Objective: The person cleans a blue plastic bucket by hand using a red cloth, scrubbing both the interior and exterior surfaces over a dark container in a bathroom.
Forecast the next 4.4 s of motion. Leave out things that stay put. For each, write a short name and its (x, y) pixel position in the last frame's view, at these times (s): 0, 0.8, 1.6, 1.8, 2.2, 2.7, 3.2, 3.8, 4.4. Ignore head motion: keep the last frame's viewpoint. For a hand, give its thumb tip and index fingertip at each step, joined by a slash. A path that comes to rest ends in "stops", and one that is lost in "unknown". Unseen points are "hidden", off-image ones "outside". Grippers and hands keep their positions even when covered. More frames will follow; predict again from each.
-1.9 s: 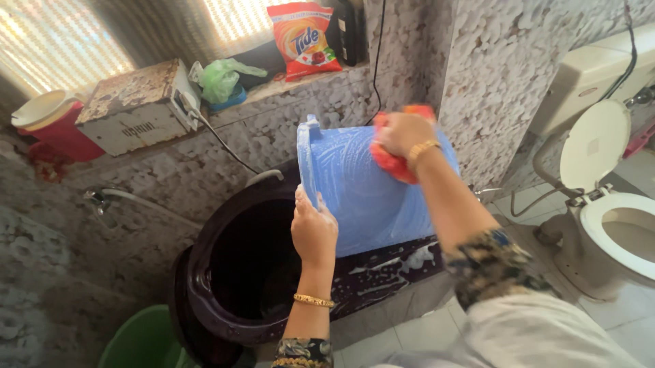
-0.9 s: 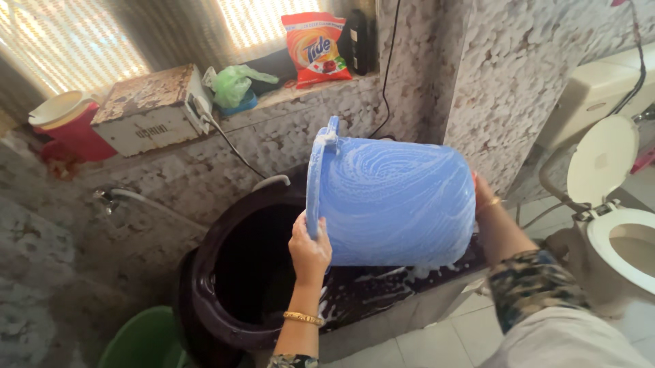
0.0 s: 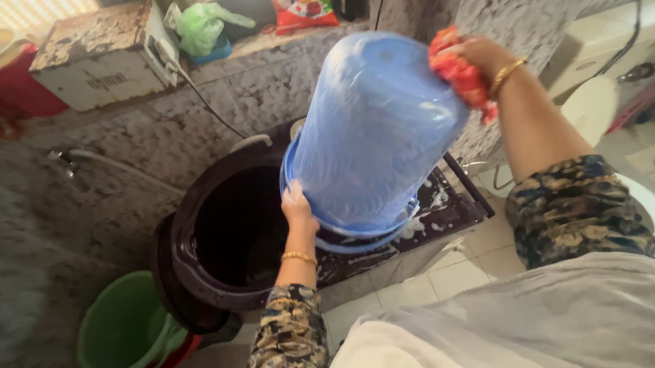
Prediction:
blue plastic bucket: (377, 138) (378, 168) (383, 169) (382, 170) (385, 170) (373, 161) (381, 165) (375, 161) (369, 154)
red-orange cloth: (458, 72) (314, 137) (328, 134) (304, 118) (406, 82) (375, 147) (299, 114) (446, 123) (284, 142)
left hand: (292, 180)/(297, 178) (315, 214)/(321, 211) (317, 212)/(323, 210) (317, 212)/(324, 210) (318, 210)/(326, 209) (316, 208)/(323, 205) (317, 206)/(324, 205) (316, 205)/(324, 201) (314, 199)/(320, 196)
right hand: (444, 54)/(439, 57) (297, 149)/(295, 147) (313, 152)/(302, 142) (289, 129)/(298, 132) (382, 69)/(387, 81) (357, 178)/(358, 147) (275, 123)/(289, 132) (455, 103)/(445, 89) (307, 192)/(299, 174)

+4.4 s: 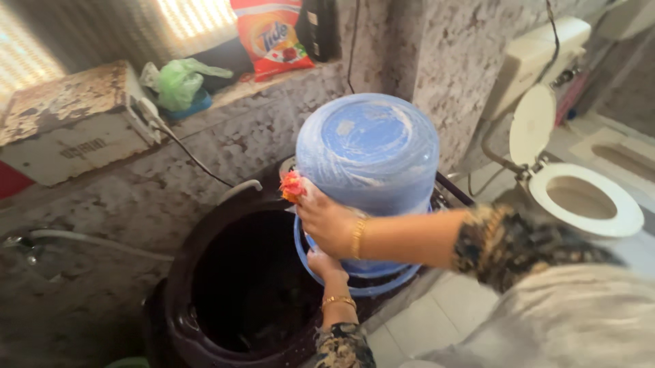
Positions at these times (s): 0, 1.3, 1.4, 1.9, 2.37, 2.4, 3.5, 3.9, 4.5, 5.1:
blue plastic bucket: (366, 186) (361, 192) (361, 191) (361, 197) (369, 197) (370, 199) (366, 199) (373, 193) (346, 174) (354, 180)
red-orange cloth: (293, 188) (387, 171) (354, 182) (344, 160) (393, 124) (384, 121) (311, 142) (407, 107) (419, 207) (421, 200)
left hand: (317, 241)/(322, 237) (314, 244)/(321, 240) (315, 243)/(321, 240) (312, 244)/(319, 241) (318, 250)/(311, 241) (318, 249)/(311, 240) (313, 249)/(306, 241) (316, 242)/(307, 235) (316, 229)/(309, 220) (330, 231)/(321, 224)
right hand: (325, 237)/(313, 219) (389, 184)/(380, 164) (358, 196)/(340, 174) (349, 170)/(323, 156) (381, 131)/(362, 132) (372, 131)/(352, 129) (292, 149)/(293, 151) (391, 92)/(385, 96) (420, 196)/(429, 178) (407, 219)/(430, 184)

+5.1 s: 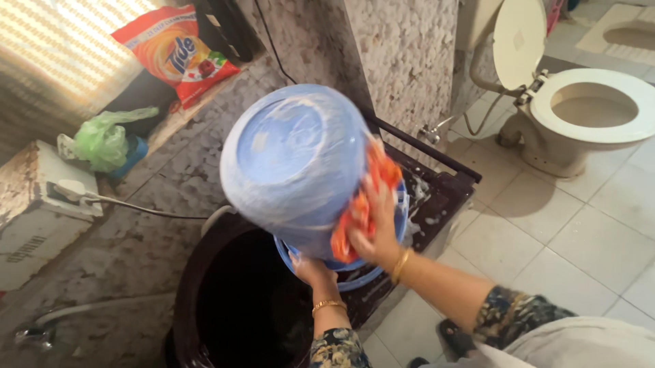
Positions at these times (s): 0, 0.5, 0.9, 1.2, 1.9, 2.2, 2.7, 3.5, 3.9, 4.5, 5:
blue plastic bucket: (312, 182) (318, 179) (319, 178) (321, 177) (336, 164) (327, 165) (331, 164) (327, 169) (324, 175) (327, 176) (327, 190)
red-orange cloth: (364, 200) (373, 146) (319, 236) (306, 221) (238, 215) (251, 237) (231, 199) (312, 252) (275, 214) (261, 221) (234, 147)
left hand: (302, 244)/(294, 237) (297, 252)/(296, 244) (299, 250)/(299, 237) (302, 253)/(294, 247) (319, 241)/(314, 235) (300, 250)/(309, 240) (306, 249)/(317, 243) (309, 255)/(317, 249) (314, 257)/(315, 250) (313, 257)/(313, 245) (313, 264)/(319, 261)
right hand: (358, 224)/(367, 181) (373, 131)/(369, 107) (314, 264)/(296, 251) (311, 252)/(294, 247) (267, 254)/(241, 238) (267, 265)/(246, 248) (261, 247)/(239, 236) (334, 265)/(305, 269) (301, 244)/(268, 251) (302, 256)/(277, 245) (200, 149)/(214, 156)

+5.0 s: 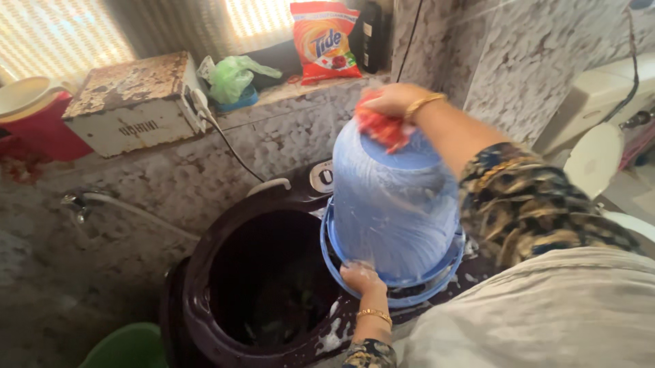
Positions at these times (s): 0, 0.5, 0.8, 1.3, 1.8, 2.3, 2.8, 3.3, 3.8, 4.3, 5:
blue plastic bucket: (394, 202) (432, 187) (428, 196) (451, 203) (458, 203) (452, 206) (445, 209) (465, 213) (456, 220) (449, 219) (444, 218)
red-orange cloth: (381, 123) (525, 122) (523, 130) (412, 201) (411, 204) (416, 192) (489, 192) (446, 222) (430, 202) (420, 163) (426, 146)
left hand: (349, 258)/(356, 258) (341, 238)/(345, 237) (334, 228)/(329, 226) (369, 220)/(360, 215) (373, 220)/(364, 211) (374, 218)/(363, 209) (368, 229)/(357, 222) (390, 183)/(365, 200) (363, 218)/(356, 220) (355, 221)/(351, 219) (357, 235)/(348, 230)
right hand: (357, 110)/(359, 122) (514, 92)/(499, 100) (500, 140)/(482, 122) (399, 228)/(398, 204) (399, 213)/(396, 202) (400, 189)/(403, 183) (481, 156)/(484, 140) (437, 223)/(425, 201) (418, 192)/(408, 176) (418, 136)/(415, 130) (420, 119)/(420, 117)

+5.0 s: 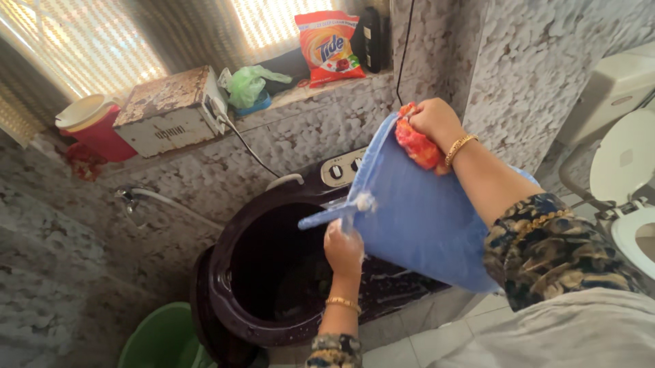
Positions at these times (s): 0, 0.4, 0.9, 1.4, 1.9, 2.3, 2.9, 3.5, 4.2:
blue plastic bucket: (432, 209) (432, 208) (440, 210) (432, 207) (429, 202) (434, 189) (434, 192) (439, 196) (432, 206)
red-orange cloth: (418, 141) (408, 152) (383, 202) (410, 153) (404, 148) (394, 160) (409, 136) (408, 151) (391, 172)
left hand: (350, 223)/(341, 219) (348, 204)/(336, 198) (349, 197)/(341, 201) (350, 204)/(343, 199) (352, 208)/(344, 200) (357, 194)/(351, 196) (362, 196)/(347, 195) (366, 209)/(353, 208) (356, 180)/(343, 188)
right hand: (410, 115)/(412, 114) (407, 121)/(411, 117) (373, 203)/(363, 191) (406, 129)/(399, 125) (395, 124)/(394, 122) (370, 170)/(377, 153) (400, 114)/(405, 119) (408, 124)/(407, 132) (380, 174)/(380, 164)

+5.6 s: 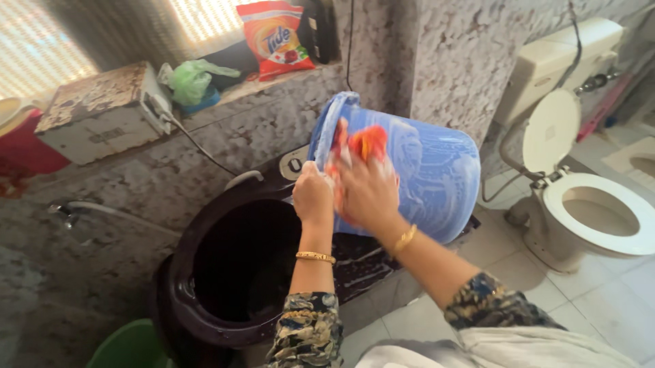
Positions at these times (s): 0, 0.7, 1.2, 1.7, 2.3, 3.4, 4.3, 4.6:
blue plastic bucket: (395, 172) (393, 172) (396, 174) (397, 182) (395, 173) (410, 162) (399, 174) (413, 171)
red-orange cloth: (360, 159) (359, 142) (399, 151) (358, 143) (416, 134) (440, 124) (357, 126) (373, 137)
left hand: (323, 171)/(315, 171) (320, 172)/(315, 174) (329, 186)/(320, 187) (329, 193)/(319, 194) (332, 197)/(321, 197) (369, 179)/(354, 185) (333, 189)/(331, 186) (347, 177)/(336, 173)
right hand: (340, 179)/(337, 156) (342, 150)/(342, 141) (394, 138)/(389, 137) (342, 133)/(350, 129) (404, 117)/(400, 122) (433, 105)/(433, 102) (360, 109)/(358, 98) (370, 133)/(366, 123)

